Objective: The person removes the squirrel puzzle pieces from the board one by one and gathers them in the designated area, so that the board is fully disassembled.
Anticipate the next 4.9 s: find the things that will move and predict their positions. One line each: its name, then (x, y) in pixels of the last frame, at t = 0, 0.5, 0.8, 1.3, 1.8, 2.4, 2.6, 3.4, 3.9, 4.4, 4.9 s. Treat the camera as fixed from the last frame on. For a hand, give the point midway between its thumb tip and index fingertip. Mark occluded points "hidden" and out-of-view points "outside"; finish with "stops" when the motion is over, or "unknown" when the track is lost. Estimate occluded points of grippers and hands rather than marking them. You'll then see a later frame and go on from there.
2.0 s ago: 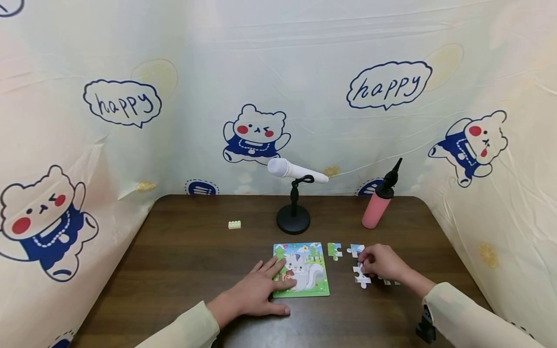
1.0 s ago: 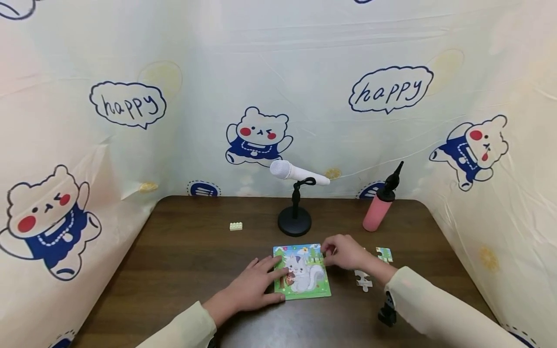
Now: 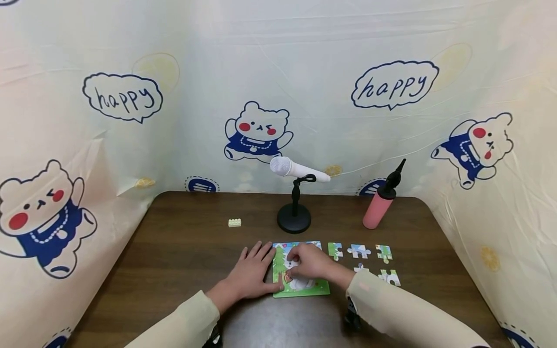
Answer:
green puzzle piece with tree and acorn top: (282, 268) (282, 268) (282, 267) (282, 261) (309, 261) (336, 270) (338, 272) stops
right hand: (279, 269) (279, 268) (280, 267) (282, 261) (308, 257) (333, 265) (334, 267) (333, 267) (306, 278) stops

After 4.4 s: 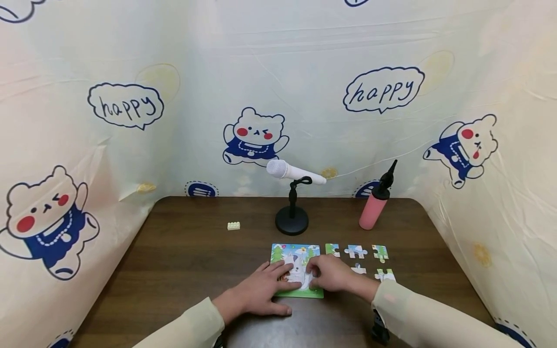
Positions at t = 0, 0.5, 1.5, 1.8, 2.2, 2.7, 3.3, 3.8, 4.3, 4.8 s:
green and white corner puzzle piece: (313, 288) (313, 288) (313, 286) (325, 284) (364, 289) (392, 300) (393, 303) stops
right hand: (301, 282) (300, 279) (302, 280) (314, 276) (353, 281) (381, 292) (382, 296) (366, 285) (307, 271) (289, 274)

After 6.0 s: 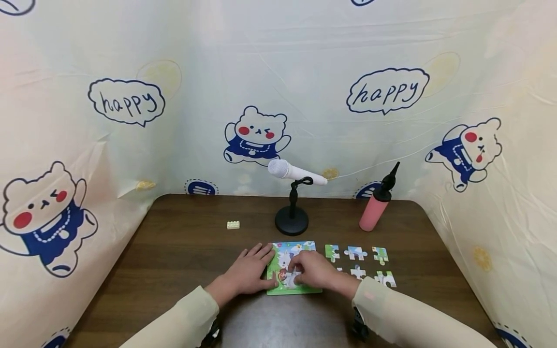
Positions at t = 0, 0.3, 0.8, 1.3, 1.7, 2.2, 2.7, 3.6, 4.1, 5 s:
white squirrel body puzzle piece with green edge: (293, 281) (301, 279) (341, 287) (362, 300) (364, 304) (363, 304) (363, 304) hidden hidden hidden
right hand: (283, 278) (292, 275) (332, 281) (353, 297) (354, 300) (353, 300) (348, 289) (273, 273) stops

